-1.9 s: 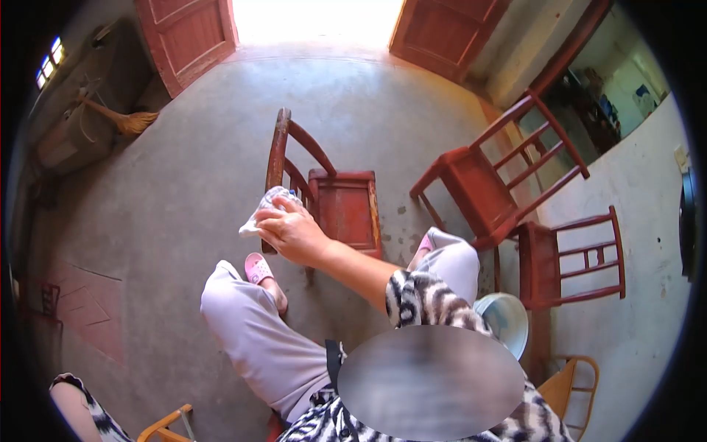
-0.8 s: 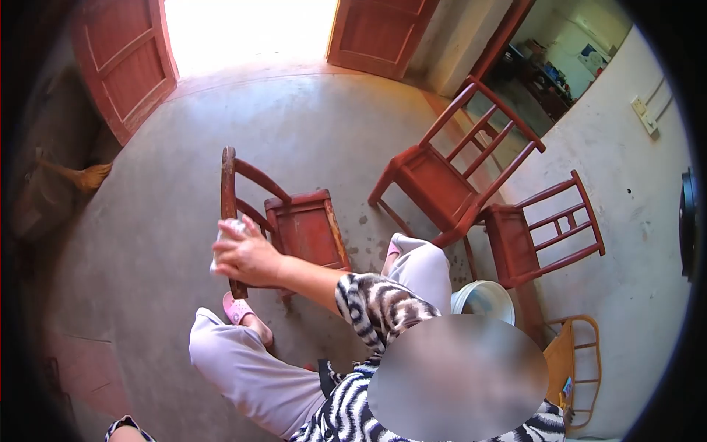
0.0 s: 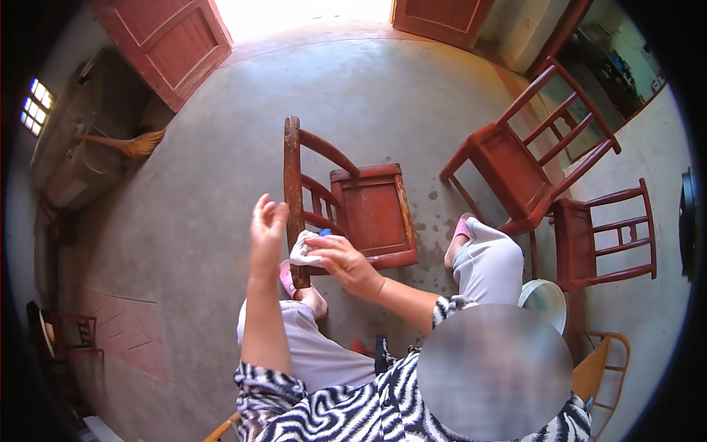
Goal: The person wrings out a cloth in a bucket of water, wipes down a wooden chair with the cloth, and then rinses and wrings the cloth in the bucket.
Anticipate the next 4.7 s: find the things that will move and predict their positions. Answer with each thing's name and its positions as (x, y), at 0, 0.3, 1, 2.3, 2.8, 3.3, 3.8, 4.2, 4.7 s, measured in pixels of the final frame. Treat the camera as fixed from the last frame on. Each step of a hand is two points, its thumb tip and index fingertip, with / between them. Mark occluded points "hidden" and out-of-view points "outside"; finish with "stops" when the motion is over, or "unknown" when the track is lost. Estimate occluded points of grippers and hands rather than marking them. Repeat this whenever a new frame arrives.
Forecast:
red wooden chair with worn top rail: (342, 212) (334, 214) (343, 226) (350, 239) stops
white cloth with blue trim: (308, 248) (366, 205) (331, 155) (369, 273) (368, 268) (355, 280) (353, 266) (355, 254) (372, 247)
left hand: (280, 205)/(269, 196) (310, 216)/(302, 195) (318, 260)/(312, 216) (323, 242)/(308, 210) (331, 217)/(305, 179) stops
right hand: (325, 259)/(312, 250) (387, 178)/(369, 182) (334, 138)/(335, 137) (385, 279)/(377, 276) (378, 275)/(371, 268) (375, 293)/(364, 287) (367, 276)/(359, 268) (363, 258)/(358, 251) (372, 251)/(372, 245)

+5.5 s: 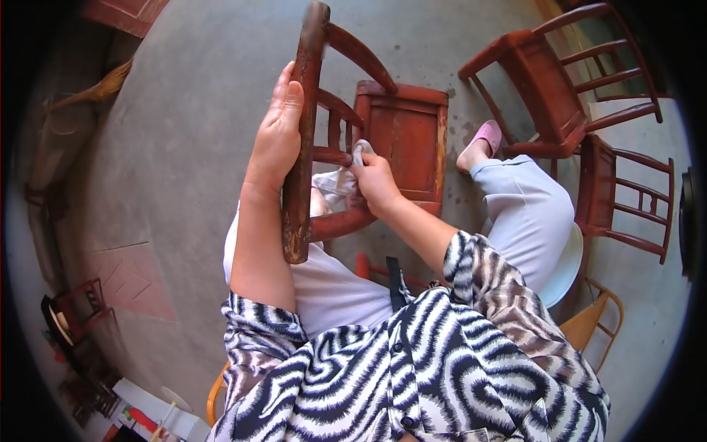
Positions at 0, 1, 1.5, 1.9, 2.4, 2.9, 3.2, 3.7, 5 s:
red wooden chair with worn top rail: (359, 133) (368, 132) (353, 140) (350, 150) (350, 155) (347, 150) (348, 151) (350, 158) (355, 153)
white cloth with blue trim: (345, 175) (333, 133) (313, 19) (317, 65) (301, 74) (304, 44) (307, 19) (305, 53) (326, 61)
left hand: (293, 80)/(295, 66) (297, 82)/(302, 63) (321, 132)/(304, 68) (323, 127)/(311, 68) (325, 128)/(320, 74) (326, 126)/(315, 71) (330, 126)/(319, 74) (332, 121)/(322, 72) (356, 216)/(345, 162)
right hand: (350, 168)/(344, 166) (337, 113)/(328, 98) (314, 20)/(320, 20) (314, 84)/(317, 80) (304, 91)/(305, 84) (307, 60)/(305, 54) (307, 34)/(309, 30) (311, 64)/(314, 60) (323, 76)/(327, 70)

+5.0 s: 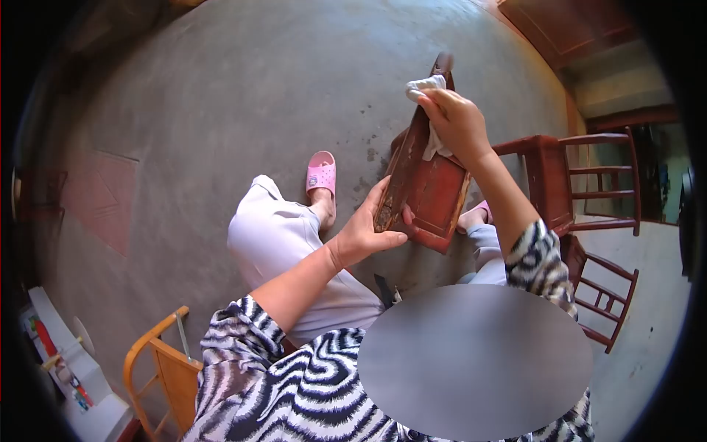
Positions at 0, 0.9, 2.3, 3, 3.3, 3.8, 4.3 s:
red wooden chair with worn top rail: (420, 177) (421, 161) (473, 174) (475, 178) stops
white cloth with blue trim: (428, 93) (401, 188) (532, 169) (541, 181) (542, 195) (540, 231) (556, 167)
left hand: (401, 231)/(403, 181) (415, 254)/(421, 215) (505, 260)/(505, 246) (508, 277)/(508, 261) (509, 280)/(506, 267) (507, 285)/(506, 271) (507, 281)/(508, 265)
right hand: (421, 103)/(422, 99) (400, 208)/(406, 204) (531, 178)/(537, 179) (534, 196)/(541, 194) (531, 205)/(536, 195) (533, 239)/(539, 217) (557, 162)/(559, 151)

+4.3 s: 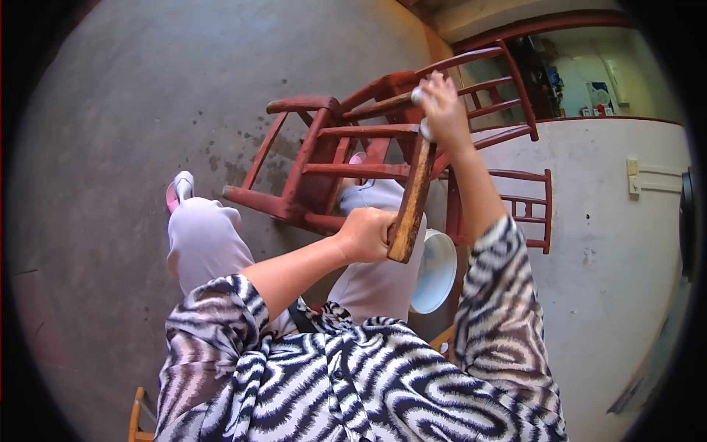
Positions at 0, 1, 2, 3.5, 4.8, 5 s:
white cloth with blue trim: (422, 108) (398, 223) (436, 120) (381, 206) (477, 129) (467, 182)
left hand: (403, 246)/(398, 229) (398, 249)/(392, 234) (393, 251)/(386, 240) (384, 242)/(376, 223) (382, 244)/(379, 226) (377, 235)/(374, 219)
right hand: (422, 103)/(422, 91) (397, 202)/(397, 198) (436, 105)/(434, 110) (380, 187)/(387, 188) (505, 125)/(481, 108) (486, 175)/(465, 152)

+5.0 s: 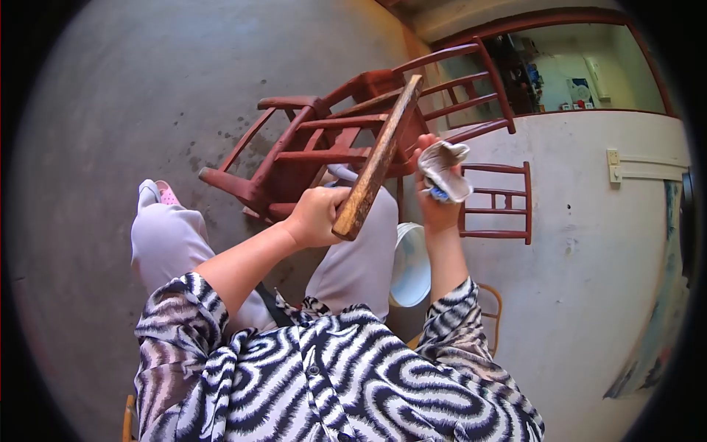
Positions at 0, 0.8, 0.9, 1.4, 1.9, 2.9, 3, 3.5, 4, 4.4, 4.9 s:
red wooden chair with worn top rail: (304, 152) (302, 152) (302, 150) (300, 149) (297, 146) (299, 142) (296, 144) (299, 147) (309, 155) (311, 156) (319, 166)
white cloth with blue trim: (444, 169) (365, 223) (370, 226) (331, 219) (388, 195) (366, 84) (383, 60) (371, 125) (387, 175) (407, 127) (416, 191)
left hand: (353, 224)/(349, 209) (351, 215)/(346, 198) (351, 212)/(346, 195) (341, 200)/(336, 184) (330, 192)/(326, 177) (349, 212)/(343, 204) (350, 213)/(344, 203) (363, 221)/(358, 207) (377, 239)/(375, 224) (384, 235)/(379, 226) (388, 251)/(384, 243)
right hand: (462, 161)/(440, 140) (380, 197)/(354, 194) (384, 197)/(359, 202) (338, 219)/(340, 200) (438, 181)/(421, 164) (376, 85)/(371, 74) (388, 59)/(388, 49) (375, 121)/(400, 103) (394, 170)/(410, 147) (412, 128)/(424, 131) (417, 189)/(426, 186)

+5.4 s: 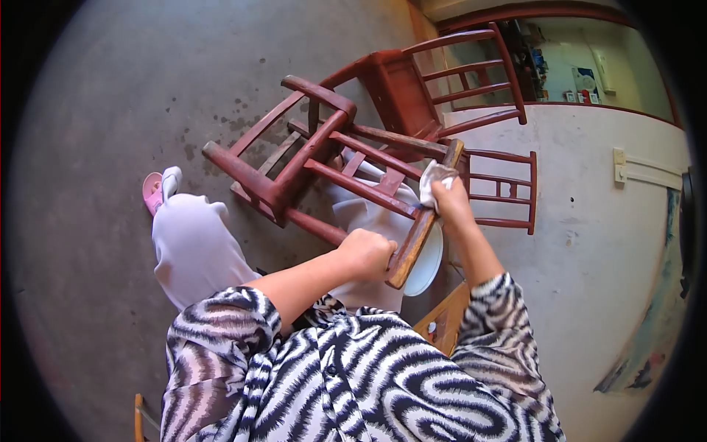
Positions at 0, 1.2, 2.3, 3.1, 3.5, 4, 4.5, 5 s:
red wooden chair with worn top rail: (326, 164) (323, 165) (322, 165) (321, 161) (320, 162) (322, 161) (317, 159) (308, 160)
white cloth with blue trim: (435, 181) (444, 166) (407, 246) (424, 217) (416, 236) (442, 180) (409, 224) (388, 221)
left hand: (386, 266)/(383, 257) (383, 266)/(381, 257) (376, 269)/(374, 260) (391, 254)/(389, 246) (385, 263)/(382, 256) (394, 248)/(391, 241) (381, 253)/(380, 243) (354, 234)/(333, 190)
right hand: (434, 180)/(435, 176) (447, 164)/(446, 171) (404, 244)/(413, 229) (422, 217)/(428, 206) (411, 236)/(433, 214) (442, 179)/(438, 179) (436, 242)/(410, 203) (393, 237)/(382, 210)

